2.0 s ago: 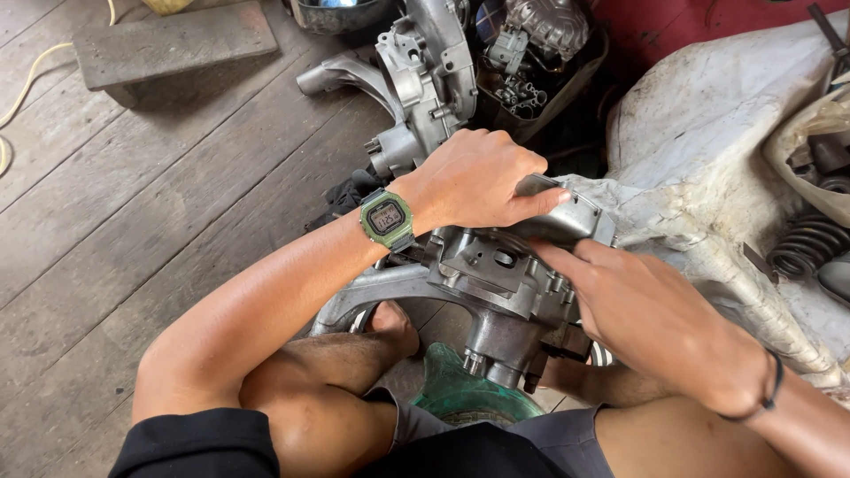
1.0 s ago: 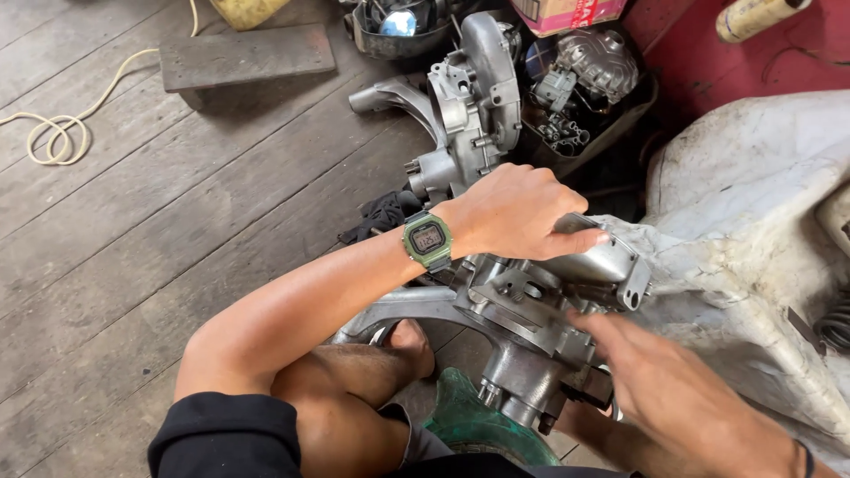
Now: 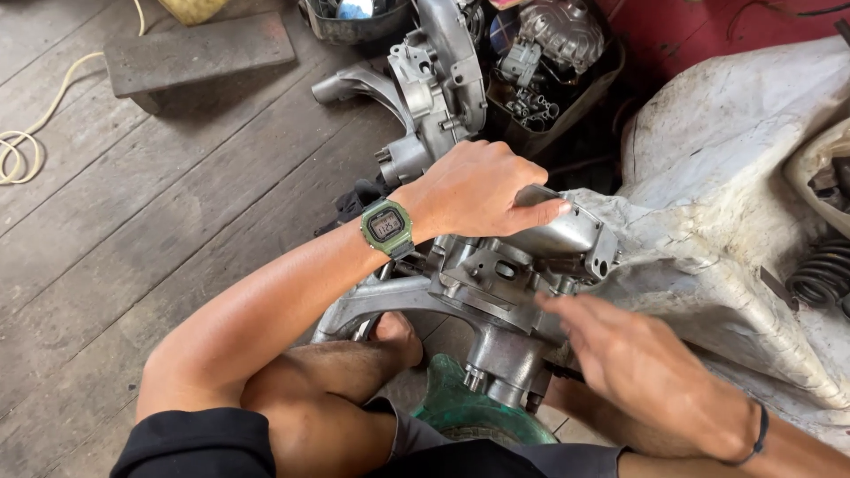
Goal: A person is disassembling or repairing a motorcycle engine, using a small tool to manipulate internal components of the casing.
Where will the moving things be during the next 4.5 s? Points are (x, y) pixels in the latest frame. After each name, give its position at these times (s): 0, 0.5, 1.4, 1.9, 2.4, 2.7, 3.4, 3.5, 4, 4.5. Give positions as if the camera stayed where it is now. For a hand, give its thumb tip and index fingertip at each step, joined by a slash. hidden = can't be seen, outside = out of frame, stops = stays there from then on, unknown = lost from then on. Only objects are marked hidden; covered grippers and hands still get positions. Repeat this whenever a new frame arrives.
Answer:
small blue-handled brush: (535, 289) (532, 276) (561, 292) (566, 302) (564, 311) (565, 302) (571, 299) (572, 301) (564, 297) (560, 296)
right hand: (573, 334)/(543, 299) (577, 328)/(544, 293) (597, 341)/(569, 306) (600, 343)/(575, 308) (602, 348)/(572, 312) (600, 349)/(574, 317) (614, 353)/(579, 311) (619, 357)/(578, 312) (597, 340)/(575, 305) (614, 354)/(575, 304)

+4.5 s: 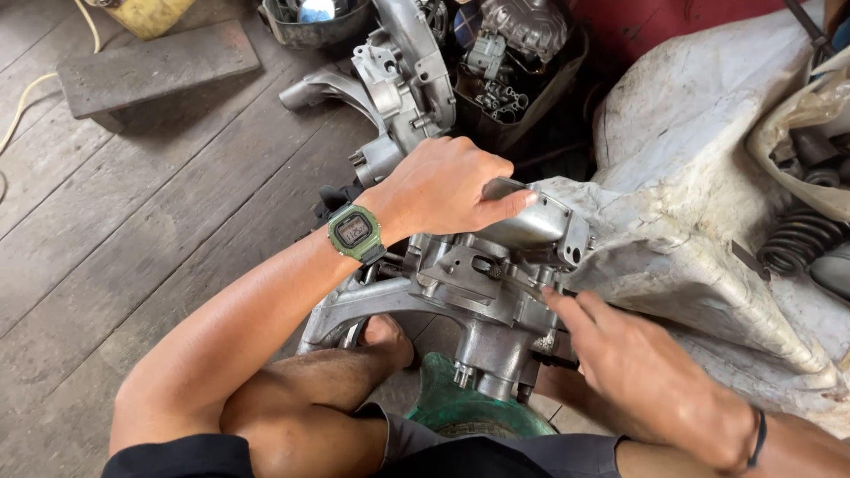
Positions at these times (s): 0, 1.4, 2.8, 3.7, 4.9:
small blue-handled brush: (537, 285) (527, 258) (516, 266) (515, 266) (520, 286)
left hand: (534, 195)/(467, 199) (530, 202)/(485, 199) (523, 190)/(465, 200) stops
right hand: (593, 338)/(551, 292) (558, 300)/(541, 273) (559, 321)/(516, 274) (563, 318)/(515, 280) (587, 336)/(528, 296)

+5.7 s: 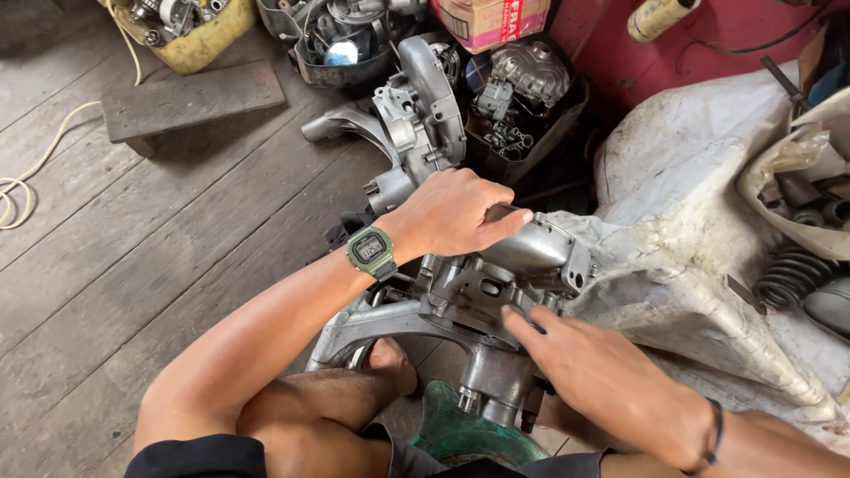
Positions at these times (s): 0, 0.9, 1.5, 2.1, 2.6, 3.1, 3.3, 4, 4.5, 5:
small blue-handled brush: (523, 316) (507, 309) (528, 319) (495, 301) (501, 302) (535, 321) (503, 303) (525, 310) (516, 301) (522, 307)
right hand: (581, 354)/(507, 312) (559, 350)/(492, 307) (589, 360)/(519, 315) (558, 338)/(500, 304) (566, 341)/(505, 307) (609, 353)/(544, 319) (580, 339)/(509, 309) (596, 344)/(530, 316) (592, 343)/(518, 317) (579, 365)/(528, 325)

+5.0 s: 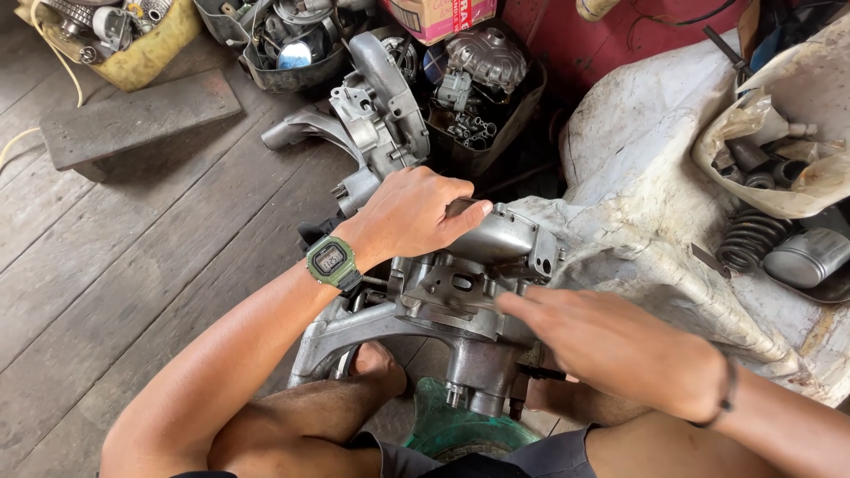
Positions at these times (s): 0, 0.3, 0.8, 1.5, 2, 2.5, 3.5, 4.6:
small blue-handled brush: (494, 300) (480, 299) (504, 301) (481, 299) (493, 308) (471, 305) (504, 314) (494, 281)
right hand: (554, 352)/(502, 317) (554, 333)/(488, 310) (561, 354)/(512, 323) (548, 324)/(495, 315) (557, 340)/(498, 316) (539, 338)/(479, 311) (543, 332)/(510, 328) (551, 309)/(476, 275)

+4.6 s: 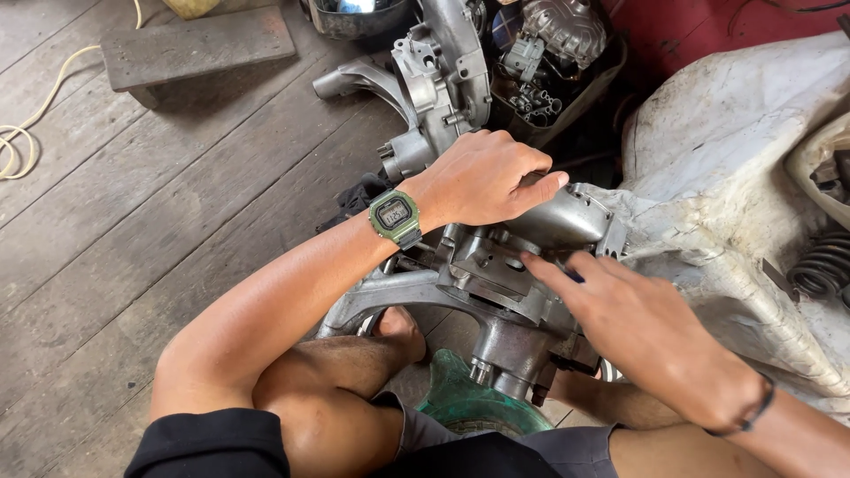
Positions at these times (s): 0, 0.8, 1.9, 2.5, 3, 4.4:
small blue-handled brush: (552, 264) (539, 261) (545, 257) (527, 279) (541, 287) (526, 281)
right hand: (610, 302)/(534, 254) (567, 288)/(528, 246) (610, 309)/(548, 255) (590, 324)/(530, 287) (572, 313)/(543, 290) (580, 308)/(536, 287)

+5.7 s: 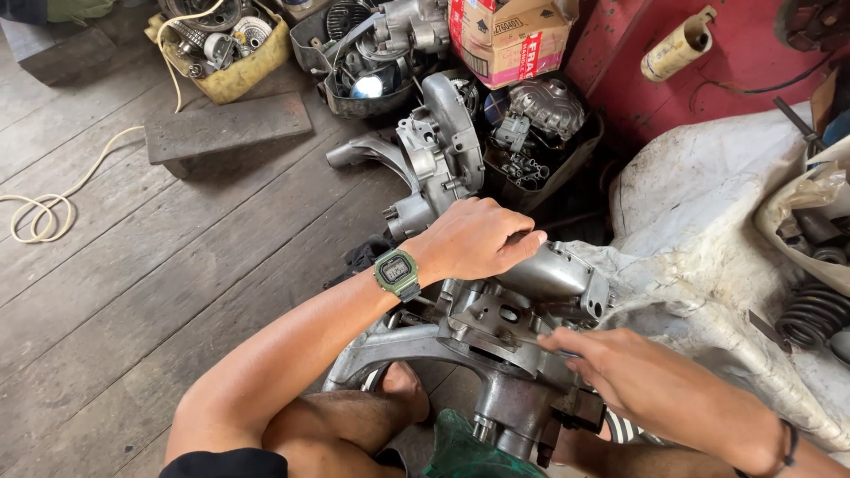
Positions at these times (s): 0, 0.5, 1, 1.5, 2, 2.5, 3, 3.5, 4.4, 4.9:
small blue-handled brush: (542, 344) (516, 330) (522, 333) (552, 349) (529, 338) (520, 331) (552, 345) (542, 341) (512, 329) (528, 337)
right hand: (570, 364)/(540, 343) (572, 359)/(525, 337) (575, 362)/(530, 341) (581, 365)/(547, 352) (577, 361)/(530, 342) (560, 359)/(526, 338) (580, 364)/(544, 349) (580, 366)/(541, 349) (564, 359)/(519, 336) (589, 361)/(527, 339)

